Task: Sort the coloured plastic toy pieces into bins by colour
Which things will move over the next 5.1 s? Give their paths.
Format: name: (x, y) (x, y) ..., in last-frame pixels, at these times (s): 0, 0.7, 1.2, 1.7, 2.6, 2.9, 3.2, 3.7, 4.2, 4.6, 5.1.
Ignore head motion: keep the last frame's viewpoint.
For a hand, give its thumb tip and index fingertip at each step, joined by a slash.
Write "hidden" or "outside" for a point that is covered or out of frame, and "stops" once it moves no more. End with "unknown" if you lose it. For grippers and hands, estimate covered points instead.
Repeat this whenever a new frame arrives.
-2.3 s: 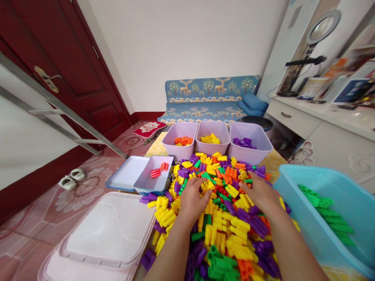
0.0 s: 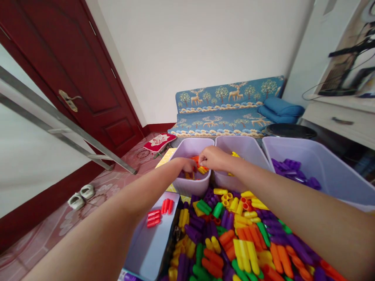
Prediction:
yellow tube pieces: (202, 169) (201, 177) (197, 171) (192, 164) outside outside outside hidden hidden hidden hidden
small orange tube piece: hidden hidden hidden hidden hidden hidden hidden hidden (250, 240) (250, 240) outside
left hand: (191, 178)/(196, 174) (193, 183)/(202, 179) unknown
right hand: (205, 163)/(200, 166) (205, 164)/(202, 168) (203, 169)/(201, 170) (198, 164)/(196, 160) outside/(262, 249) outside outside/(267, 267) (259, 155)/(258, 134) (269, 258)/(239, 227) outside/(241, 263) outside

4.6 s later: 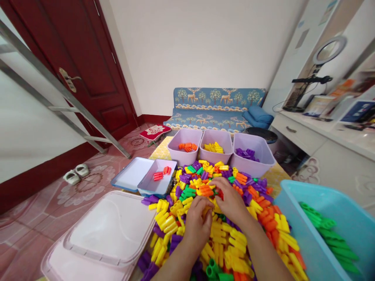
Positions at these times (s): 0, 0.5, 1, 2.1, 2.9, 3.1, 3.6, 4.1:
small orange tube piece: (206, 190) (208, 195) (187, 136) hidden hidden hidden hidden hidden
orange tube piece: hidden hidden hidden (224, 189) (227, 190) (225, 190) (221, 187) (215, 182)
left hand: (208, 211)/(214, 209) (209, 204)/(209, 192) (188, 147)/(191, 141) (210, 194)/(217, 179) (212, 193)/(216, 178) (214, 196)/(220, 186) (218, 179)/(218, 174) (220, 186)/(215, 175)
right hand: (221, 198)/(207, 185) (208, 199)/(211, 203) (216, 192)/(216, 201) (222, 194)/(217, 183) (227, 188)/(227, 184) (226, 190)/(227, 184) (228, 189)/(226, 180) (228, 186)/(227, 182)

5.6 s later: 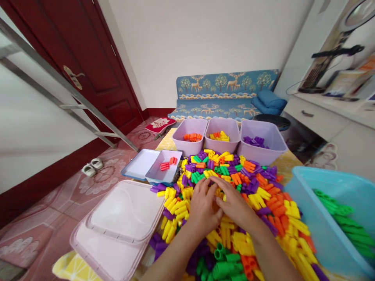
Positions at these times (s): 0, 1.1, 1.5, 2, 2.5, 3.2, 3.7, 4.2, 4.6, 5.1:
purple tube piece: hidden hidden hidden hidden hidden (212, 186) (214, 190) (218, 190) (206, 177) hidden
left hand: (220, 207)/(220, 184) (216, 199)/(210, 176) (215, 199)/(209, 177) (217, 200)/(211, 179) (221, 199)/(212, 180) (211, 192)/(211, 179) (207, 194)/(213, 181) (213, 193)/(214, 189) (203, 182)/(201, 171) (206, 183)/(210, 171)
right hand: (217, 196)/(209, 178) (215, 196)/(217, 176) (232, 161)/(232, 151) (221, 176)/(219, 177) (223, 176)/(220, 171) (219, 187)/(216, 188) (221, 196)/(215, 188) (221, 193)/(215, 190) (243, 179)/(238, 171) (231, 182)/(228, 172)

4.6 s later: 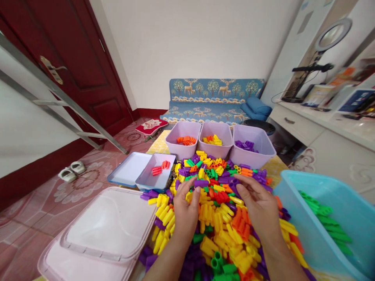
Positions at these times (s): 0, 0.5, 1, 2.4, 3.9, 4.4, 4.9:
purple tube piece: hidden (222, 181) (220, 181) (241, 189) (255, 134) (251, 143) hidden
left hand: (198, 188)/(196, 177) (200, 189)/(204, 175) (206, 186)/(210, 175) (208, 184)/(212, 183) (208, 190)/(213, 179) (210, 194)/(212, 171) (213, 189)/(214, 184)
right hand: (238, 185)/(233, 176) (225, 186)/(221, 176) (219, 185)/(212, 181) (244, 193)/(241, 190) (249, 150)/(254, 139) (215, 183)/(209, 176) (248, 176)/(244, 172)

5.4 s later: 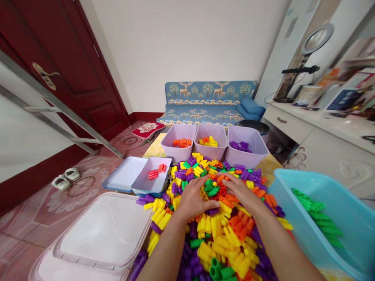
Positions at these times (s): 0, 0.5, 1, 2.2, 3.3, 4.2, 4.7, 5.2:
red tube piece: hidden (208, 188) (202, 182) (224, 183) (155, 185) stops
red tube piece: hidden hidden hidden hidden hidden hidden (214, 182) (193, 175)
red tube piece: hidden hidden hidden hidden (239, 188) (235, 189) (227, 182) (221, 186)
left hand: (220, 204)/(210, 176) (214, 195)/(210, 179) (202, 186)/(201, 173) (209, 188)/(210, 180) (212, 195)/(212, 180) (213, 195)/(212, 182) (215, 196)/(210, 177) (196, 177)/(197, 177)
right hand: (221, 179)/(216, 175) (214, 191)/(210, 177) (217, 189)/(213, 178) (228, 183)/(229, 179) (241, 195)/(236, 181) (237, 197)/(230, 186) (223, 187)/(220, 180) (214, 186)/(212, 179)

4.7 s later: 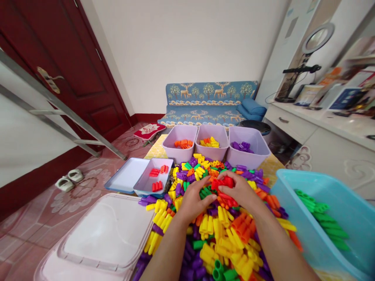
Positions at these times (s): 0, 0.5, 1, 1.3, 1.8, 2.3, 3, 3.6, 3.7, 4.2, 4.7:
red tube piece: (216, 183) (194, 176) (175, 177) (163, 177) stops
red tube piece: (228, 183) (222, 187) (225, 187) (222, 196) hidden hidden hidden hidden hidden hidden hidden
yellow tube pieces: hidden hidden hidden hidden (203, 191) (206, 182) (220, 140) (214, 142) stops
green tube pieces: hidden hidden hidden hidden hidden hidden hidden (221, 185) (223, 189) (227, 188) (247, 174)
left hand: (217, 197)/(212, 178) (197, 178)/(199, 178) (179, 176)/(173, 163) (192, 212)/(196, 191) (208, 196)/(208, 178) (210, 187)/(205, 176) (207, 186)/(207, 186) (212, 196)/(212, 179) (212, 198)/(214, 182) (221, 199)/(219, 187) (205, 186)/(207, 181)
right hand: (225, 188)/(222, 181) (215, 187)/(213, 179) (218, 185)/(217, 178) (228, 212)/(224, 186) (215, 200)/(215, 177) (216, 191)/(214, 174) (222, 156)/(221, 150) (216, 188)/(213, 185) (218, 193)/(215, 188) (222, 190)/(221, 183) (246, 176)/(247, 175)

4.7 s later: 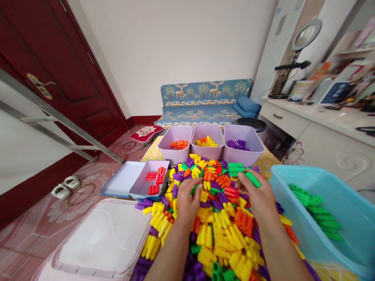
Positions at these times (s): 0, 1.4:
green tube pieces: (241, 172) (289, 170)
green tube piece: (195, 188) (201, 183)
right hand: (240, 174)/(241, 173) (283, 173)/(280, 172)

